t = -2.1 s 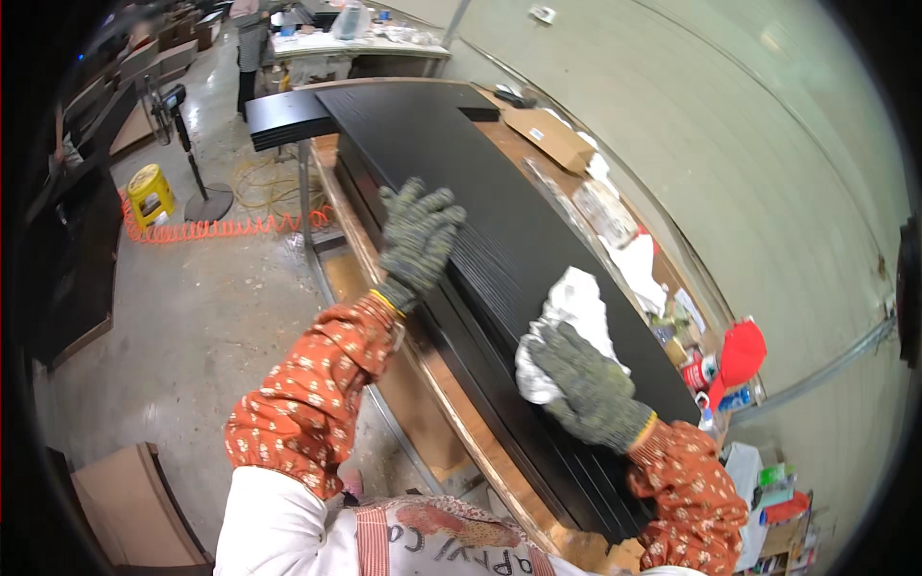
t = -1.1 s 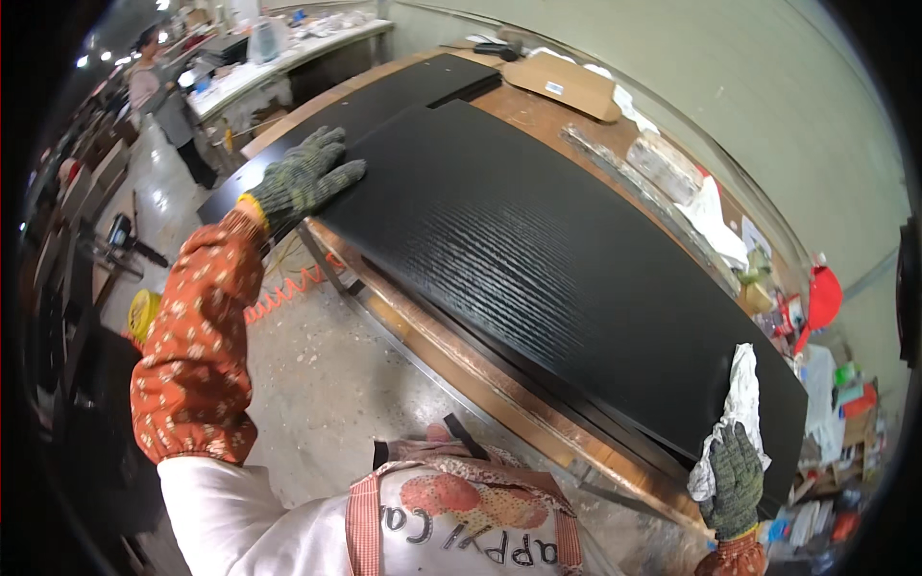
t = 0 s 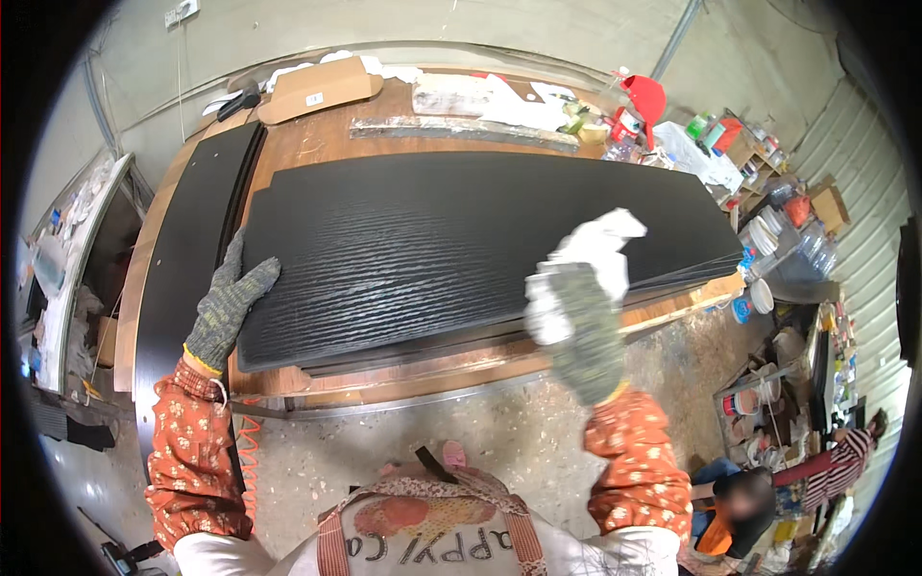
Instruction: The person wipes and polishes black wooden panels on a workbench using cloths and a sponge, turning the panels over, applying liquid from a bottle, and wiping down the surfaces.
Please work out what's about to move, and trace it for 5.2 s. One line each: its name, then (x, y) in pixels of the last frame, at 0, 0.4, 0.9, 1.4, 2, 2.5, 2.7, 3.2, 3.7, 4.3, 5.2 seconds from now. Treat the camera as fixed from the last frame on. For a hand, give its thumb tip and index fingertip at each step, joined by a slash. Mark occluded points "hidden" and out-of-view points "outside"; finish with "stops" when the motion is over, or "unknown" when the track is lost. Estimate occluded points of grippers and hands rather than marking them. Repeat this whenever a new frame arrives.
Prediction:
white wiping cloth: (588, 266) (351, 293) (311, 303) (607, 221) (242, 185) (199, 301) (201, 312) (209, 308) (221, 266) (158, 424) (209, 338)
long black wooden panel: (468, 248) (404, 256) (454, 240) (373, 239) (314, 272) (327, 193) (327, 198) (340, 198) (344, 247) (386, 221) (386, 221)
left hand: (273, 266)/(252, 230) (254, 272)/(262, 239) (260, 266)/(271, 234) (274, 312)/(287, 270) (433, 331)/(414, 288) (436, 336)/(426, 305) (427, 330)/(427, 302) (424, 322)/(418, 299) (439, 316)/(435, 292) (147, 434)/(133, 426) (172, 443)/(148, 434)
right hand: (545, 314)/(543, 276) (358, 385)/(329, 340) (318, 376)/(276, 331) (609, 230)/(614, 201) (241, 223)/(236, 200) (225, 331)/(203, 322) (232, 341)/(207, 339) (249, 347)/(221, 345) (234, 249)/(218, 226) (183, 425)/(148, 402) (211, 342)/(207, 312)

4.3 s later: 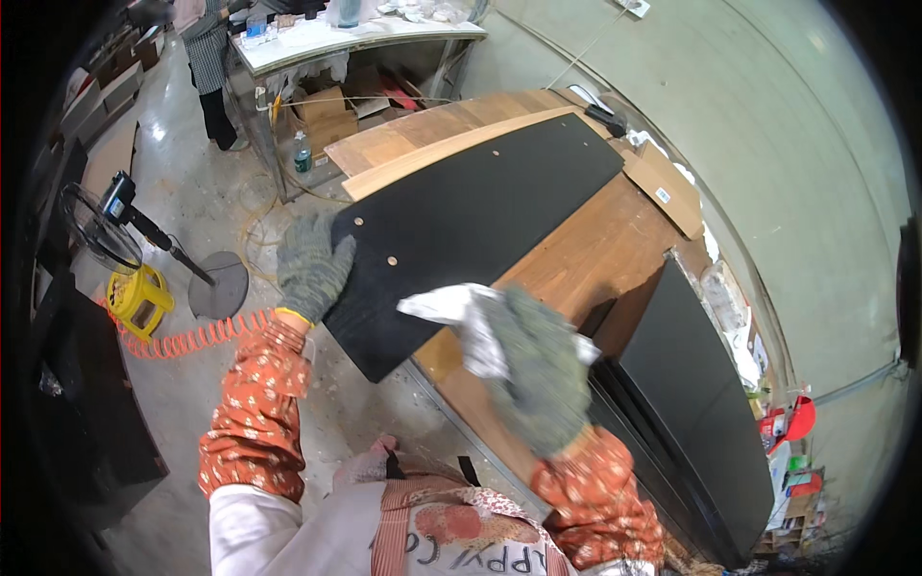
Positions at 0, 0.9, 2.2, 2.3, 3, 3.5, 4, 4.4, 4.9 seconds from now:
white wiping cloth: (473, 320) (491, 263) (738, 524) (739, 536) (718, 492) (733, 543) (784, 542) (758, 545) (753, 487)
long black wooden panel: (699, 396) (699, 396) (722, 458) (719, 463) (722, 467) (714, 469) (726, 492) (727, 460) (727, 460)
small metal scraper blade: hidden hidden hidden hidden hidden hidden hidden (740, 570) (698, 566)
left hand: (358, 244)/(349, 217) (357, 271)/(341, 233) (704, 386)/(722, 368) (702, 385)/(718, 366) (728, 398)/(736, 375) (731, 395)/(737, 370) (770, 461)/(788, 441) (750, 550)/(767, 537) (744, 504)/(755, 484)
right hand: (502, 357)/(501, 303) (492, 270)/(513, 248) (725, 523)/(741, 514) (733, 536)/(746, 529) (710, 500)/(730, 481) (724, 544)/(744, 531) (776, 544)/(795, 536) outside outside/(705, 568)

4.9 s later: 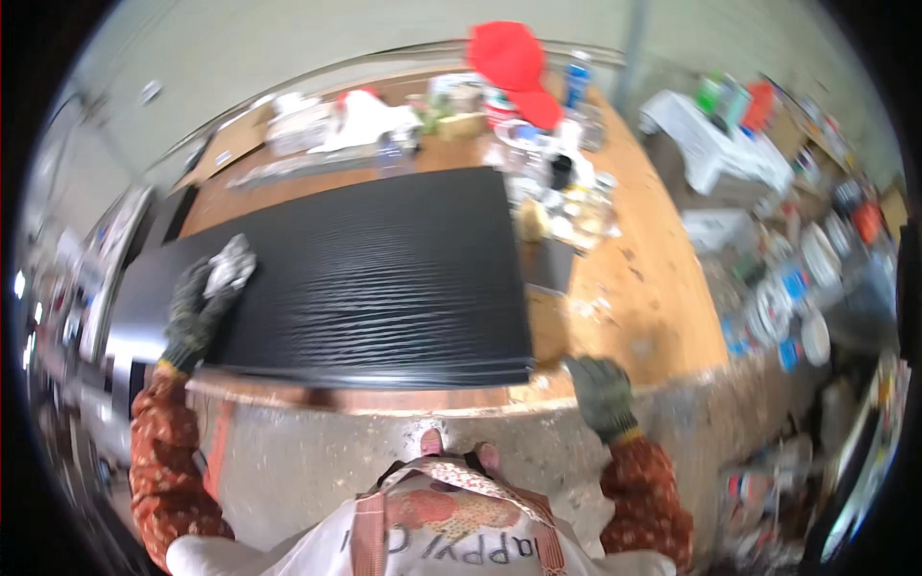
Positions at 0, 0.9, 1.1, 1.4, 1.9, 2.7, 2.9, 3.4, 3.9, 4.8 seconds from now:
white wiping cloth: (230, 266) (181, 408) (189, 410) (190, 429) (206, 448) (158, 424) (153, 330) (118, 312) (150, 277) (424, 417)
long black wooden panel: (339, 281) (339, 281) (339, 281) (339, 281) (339, 281) (339, 281) (198, 279) (189, 285) (232, 282) (276, 348)
small metal scraper blade: (555, 366) (340, 345) (279, 334) (176, 341) (215, 339) (238, 350) hidden hidden hidden hidden
left hand: (228, 294)/(214, 268) (185, 406)/(183, 400) (195, 410)/(194, 404) (196, 430)/(198, 430) (209, 448)/(210, 451) (165, 423)/(164, 425) (169, 351)/(142, 323) (127, 326)/(119, 318) (149, 306)/(152, 286) (389, 413)/(388, 369)
right hand: (578, 382)/(572, 360) (465, 273)/(432, 248) (292, 327)/(257, 328) (178, 335)/(161, 338) (226, 333)/(202, 339) (244, 343)/(225, 342) (258, 234)/(248, 225) (260, 245)/(252, 239) (362, 197)/(349, 174) (562, 223)/(562, 191)

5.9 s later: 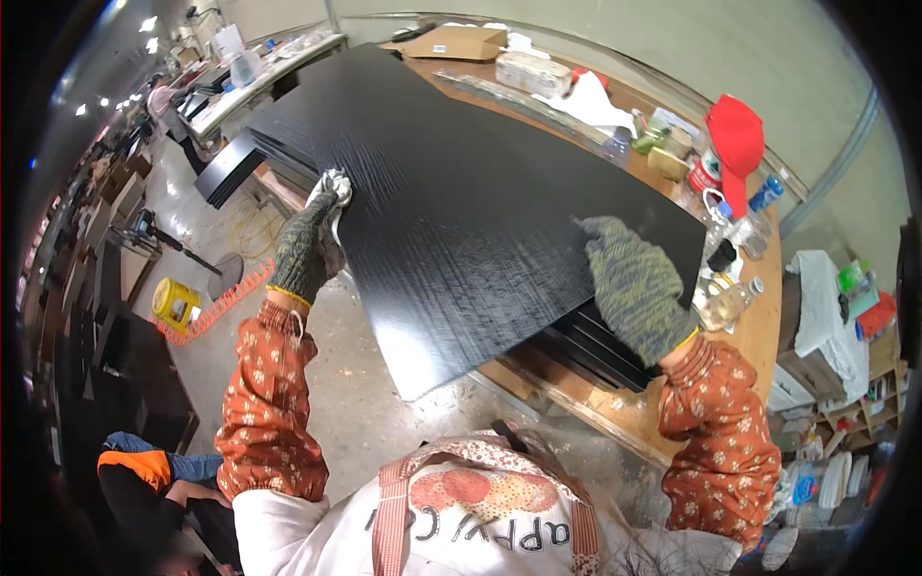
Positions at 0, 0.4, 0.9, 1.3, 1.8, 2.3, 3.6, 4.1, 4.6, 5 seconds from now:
white wiping cloth: (333, 192) (252, 279) (353, 401) (444, 384) (468, 387) (272, 338) (304, 297) (293, 167) (213, 228) (376, 80)
long black wooden panel: (432, 194) (341, 198) (345, 207) (368, 202) (317, 225) (245, 243) (239, 255) (280, 236) (329, 195) (281, 170)
small metal scraper blade: (579, 223) (428, 327) (479, 367) (528, 403) (584, 442) hidden hidden hidden hidden hidden
left hand: (332, 192)/(334, 173) (263, 300)/(272, 276) (311, 367)/(338, 360) (410, 360)/(424, 351) (435, 450)/(469, 391) (245, 370)/(243, 356) (169, 416)/(169, 397) (178, 408)/(178, 400) (171, 394)/(170, 390) (147, 295)/(149, 280)
right hand: (595, 247)/(593, 228) (446, 345)/(440, 321) (672, 318)/(676, 284) (659, 365)/(668, 362) (456, 398)/(453, 366) (288, 381)/(261, 352) (285, 304)/(294, 280) (309, 178)/(292, 167) (211, 230)/(199, 217) (377, 93)/(382, 75)

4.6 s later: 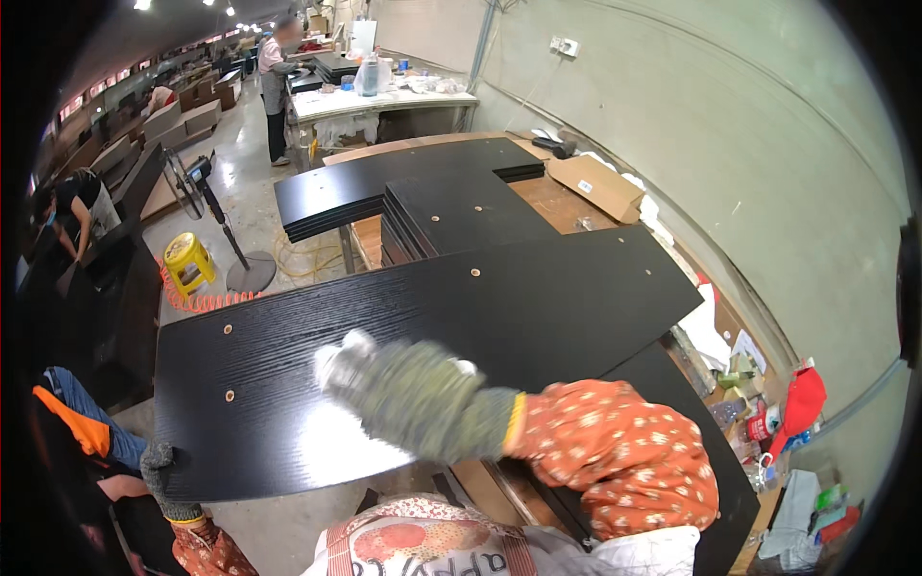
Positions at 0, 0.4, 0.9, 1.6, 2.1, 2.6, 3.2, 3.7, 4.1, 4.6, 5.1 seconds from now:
white wiping cloth: (349, 360) (599, 253) (672, 370) (637, 451) outside outside stops
long black wooden panel: (454, 324) (458, 305) (539, 342) (580, 391) (656, 464) (631, 431) (639, 457) (643, 448) (547, 330) (510, 266) (504, 259)
yellow sanding sponge: hidden hidden hidden hidden hidden (727, 533) (756, 522) outside (607, 459) (373, 187) (415, 220)
left hand: (165, 452)/(164, 447) (170, 315)/(179, 291) (324, 181)/(343, 176) (381, 176)/(395, 171) (542, 450)/(575, 417) (531, 395)/(552, 355) (550, 425)/(565, 374) (547, 428)/(572, 387) (422, 263)/(443, 232) (398, 174)/(421, 157) (386, 151)/(422, 163)
right hand: (364, 389)/(341, 347) (596, 273)/(605, 249) (659, 390)/(682, 371) (609, 478)/(641, 444) outside (706, 560)/(712, 557) (749, 525)/(766, 517) outside (590, 483)/(651, 449) (384, 219)/(395, 178) (367, 202)/(379, 170)

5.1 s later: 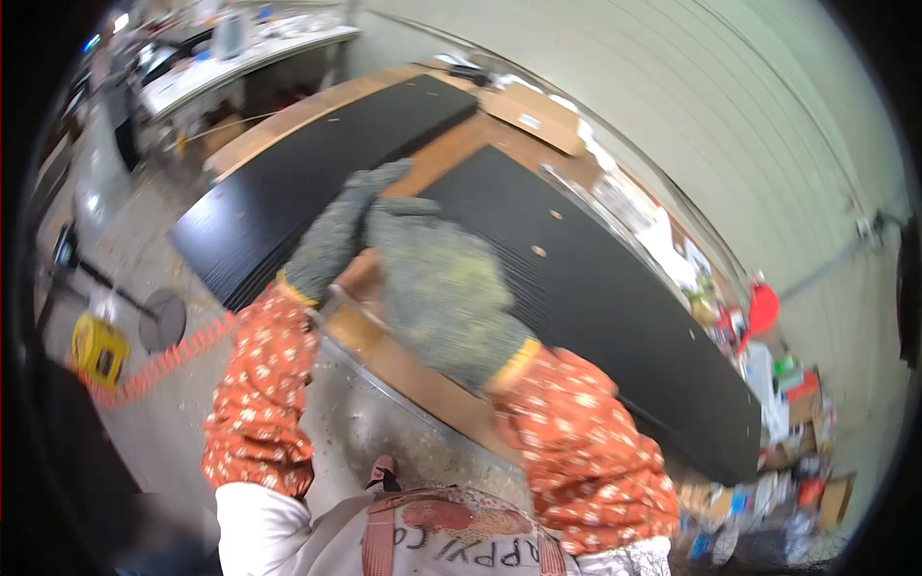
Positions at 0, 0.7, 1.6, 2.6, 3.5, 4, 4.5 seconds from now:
long black wooden panel: (591, 302) (649, 346) (695, 386) (733, 405) (741, 416) (738, 436) (724, 464)
yellow sanding sponge: (512, 308) (629, 359) (751, 463) (770, 492) (773, 384) (770, 445) (729, 549)
left hand: (362, 170)/(406, 168) (497, 273)/(517, 253) (642, 389)/(658, 375) (701, 450)/(728, 437) (733, 471)/(714, 466) (690, 460)/(686, 448) (692, 530)/(692, 515)
right hand: (397, 283)/(395, 224) (609, 377)/(624, 351) (741, 468)/(757, 452) (767, 494)/(778, 490) (775, 383)/(768, 369) (769, 442)/(766, 421) (713, 551)/(721, 536)

